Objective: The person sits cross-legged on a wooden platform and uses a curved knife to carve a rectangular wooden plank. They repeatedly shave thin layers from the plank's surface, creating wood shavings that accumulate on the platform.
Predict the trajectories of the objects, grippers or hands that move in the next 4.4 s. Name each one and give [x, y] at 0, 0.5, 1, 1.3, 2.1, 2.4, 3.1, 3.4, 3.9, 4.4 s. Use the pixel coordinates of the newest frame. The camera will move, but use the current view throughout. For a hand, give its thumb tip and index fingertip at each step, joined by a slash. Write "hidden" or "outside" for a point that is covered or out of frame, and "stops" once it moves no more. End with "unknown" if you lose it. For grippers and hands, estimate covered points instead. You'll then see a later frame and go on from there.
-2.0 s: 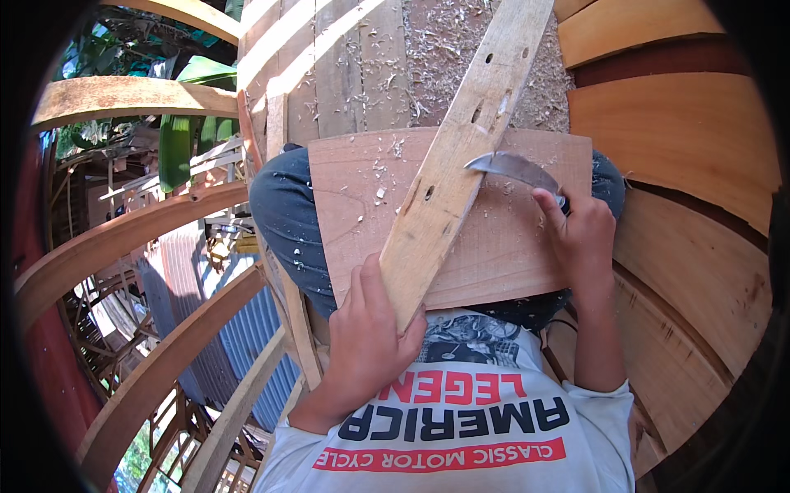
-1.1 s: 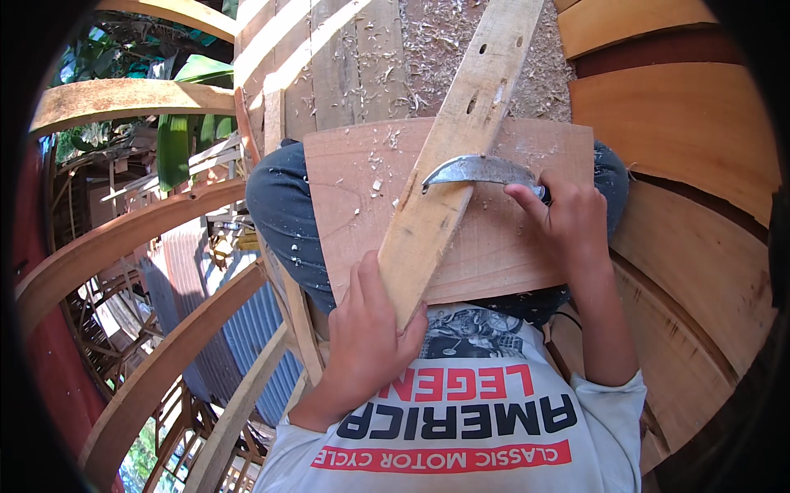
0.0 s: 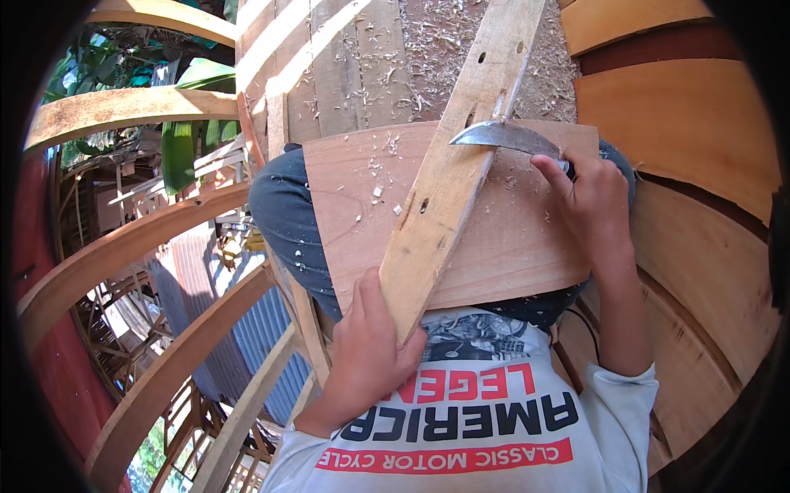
long wooden plank with nail holes: [456, 163] [450, 155] [451, 155] [460, 157] [428, 164] [450, 188] [429, 173] [435, 193] [443, 189] [445, 184]
curved knife: [533, 142] [555, 71] [574, 32] [564, 95] [540, 58] [589, 35] [497, 195] [494, 164] [501, 124] [504, 106]
left hand: [414, 328]/[376, 269] [408, 319]/[377, 268] [414, 321]/[374, 266] [407, 338]/[366, 284] [387, 367]/[349, 318] [386, 383]/[351, 337] [359, 391]/[388, 345] [356, 387]/[395, 350] [364, 383]/[401, 349] [366, 383]/[407, 348]
right hand: [531, 160]/[567, 178] [552, 82]/[590, 119] [573, 45]/[602, 87] [564, 106]/[591, 141] [535, 64]/[571, 100] [591, 42]/[617, 91] [493, 216]/[535, 221] [490, 181]/[537, 188] [493, 138]/[548, 148] [499, 117]/[552, 133]

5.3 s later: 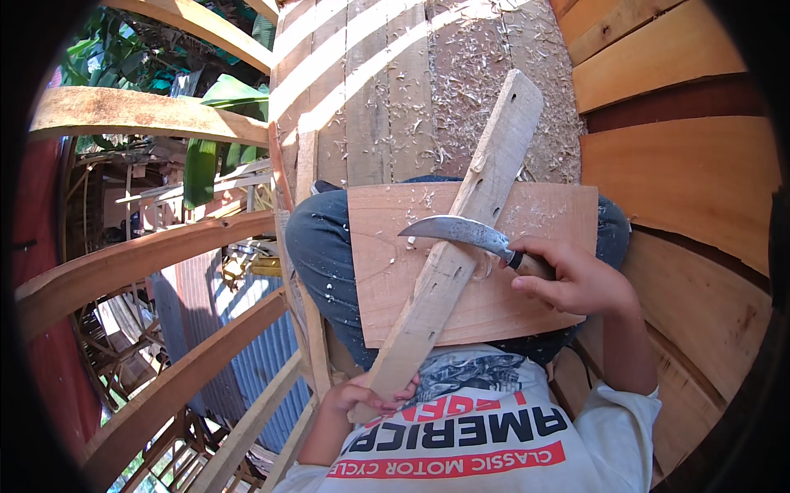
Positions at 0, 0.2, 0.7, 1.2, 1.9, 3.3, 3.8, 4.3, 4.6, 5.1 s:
curved knife: [489, 239] [519, 182] [518, 191] [514, 194] [523, 177] [520, 177] [546, 158] [554, 149] [516, 198] [550, 152]
right hand: [513, 283]/[511, 268] [539, 221]/[531, 215] [530, 242]/[521, 233] [530, 237]/[516, 234] [539, 214]/[523, 224] [546, 204]/[530, 219] [573, 185]/[553, 200] [574, 168]/[563, 175] [541, 219]/[530, 241] [565, 187]/[548, 208]

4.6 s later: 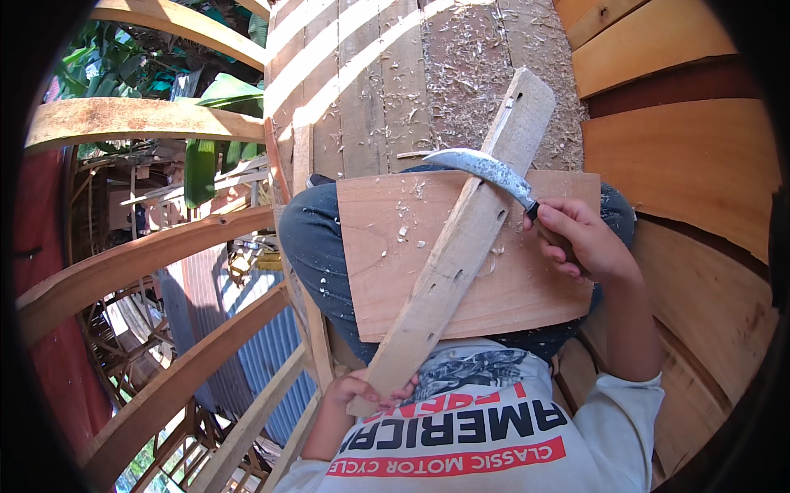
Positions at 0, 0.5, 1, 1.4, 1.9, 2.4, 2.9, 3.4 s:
curved knife: [513, 185] [548, 136] [545, 130] [552, 127] [552, 127] [521, 168] [586, 169] [495, 287]
left hand: [367, 399]/[414, 377] [367, 397]/[412, 374] [368, 398]/[416, 376] [366, 398]/[416, 379] [369, 399]/[418, 380] [366, 398]/[414, 378] [387, 405]/[417, 370] [397, 393]/[441, 363]
right hand: [540, 206]/[529, 229] [565, 173]/[548, 195] [570, 157]/[547, 176] [575, 147]/[561, 170] [573, 146]/[561, 169] [549, 189]/[542, 213] [599, 214]/[589, 210] [500, 306]/[527, 306]

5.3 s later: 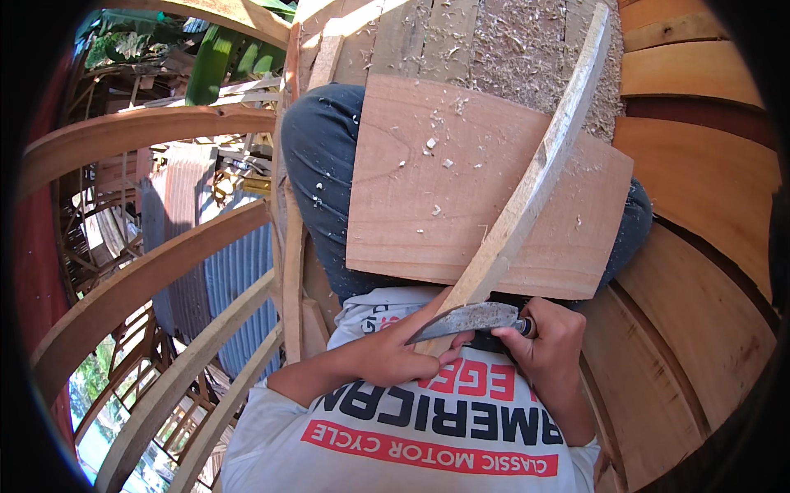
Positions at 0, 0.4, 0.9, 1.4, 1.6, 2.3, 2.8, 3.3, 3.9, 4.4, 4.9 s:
long wooden plank with nail holes: [531, 197] [532, 195] [531, 196] [541, 191] [534, 194] [541, 201] [527, 203] [536, 205] [536, 205] [537, 202] [546, 200]
curved knife: [491, 317] [498, 310] [514, 288] [518, 292] [510, 289] [642, 190] [548, 250] [504, 317] [509, 319] [521, 289] [614, 194]
left hand: [436, 363]/[468, 291] [440, 365]/[468, 295] [438, 372]/[475, 325] [432, 378]/[476, 322] [433, 376]/[472, 317] [432, 384]/[469, 315] [433, 376]/[467, 308] [437, 376]/[469, 308] [439, 376]/[469, 308] [438, 368]/[465, 327] [434, 370]/[469, 297]
right hand: [486, 333]/[529, 326] [491, 326]/[536, 322] [510, 300]/[550, 304] [524, 300]/[561, 309] [505, 305]/[547, 311] [631, 213]/[635, 252] [544, 267]/[572, 285] [497, 337]/[549, 333] [500, 336]/[555, 329] [513, 306]/[569, 310] [606, 217]/[625, 254]

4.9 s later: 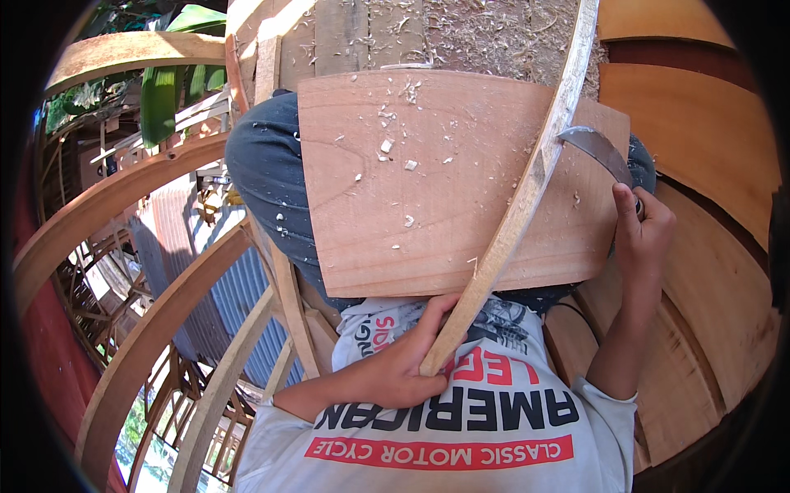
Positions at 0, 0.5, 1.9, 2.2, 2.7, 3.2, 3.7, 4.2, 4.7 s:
long wooden plank with nail holes: [536, 176] [514, 176] [520, 165] [519, 154] [513, 157] [510, 165] [524, 170] [512, 167] [513, 164]
curved knife: [612, 160] [503, 305] [515, 252] [515, 243] [525, 250] [501, 257] [642, 121] [504, 285] [524, 242]
left hand: [441, 378]/[465, 296] [427, 381]/[455, 298] [433, 375]/[480, 302] [429, 374]/[481, 295] [420, 378]/[479, 302] [419, 374]/[481, 299] [419, 386]/[476, 311] [434, 377]/[455, 336] [436, 367]/[458, 293]
right hand: [606, 190]/[630, 224] [496, 327]/[550, 319] [508, 272]/[568, 264] [510, 259]/[566, 252] [529, 262]/[572, 269] [498, 279]/[556, 274] [629, 144]/[641, 187] [500, 309]/[555, 300] [516, 263]/[575, 256]

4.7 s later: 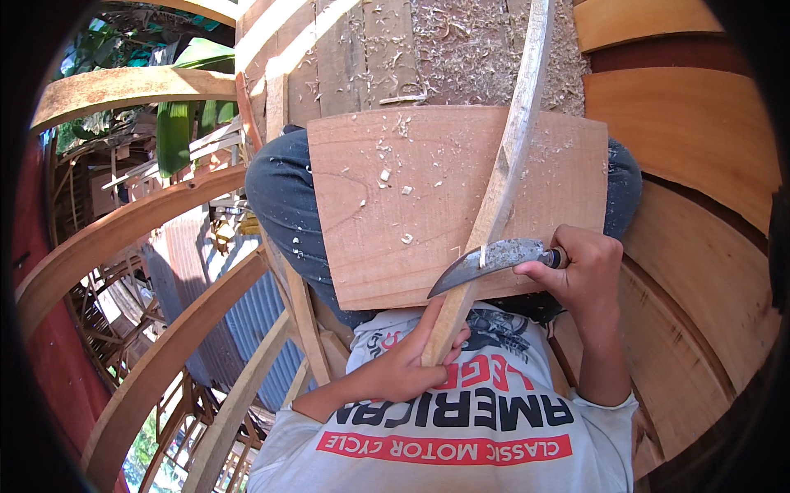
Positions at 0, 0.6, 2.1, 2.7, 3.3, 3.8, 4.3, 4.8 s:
long wooden plank with nail holes: [504, 182] [506, 178] [497, 154] [504, 116] [689, 44] [631, 23] outside outside
curved knife: [516, 253] [663, 140] [593, 167] [524, 142] [674, 110] [654, 93] [562, 159] [703, 72]
left hand: [442, 373]/[460, 304] [439, 375]/[461, 300] [439, 360]/[477, 294] [474, 294]/[473, 236] [533, 258]/[527, 197] [542, 284]/[517, 214] [507, 256]/[405, 184] [484, 282]/[391, 207]
right hand: [509, 271]/[566, 262] [649, 156]/[654, 198] [593, 182]/[606, 211] [524, 170]/[549, 184] [654, 111]/[614, 118] [662, 126]/[577, 139] [562, 199]/[596, 186] [697, 97]/[687, 143]

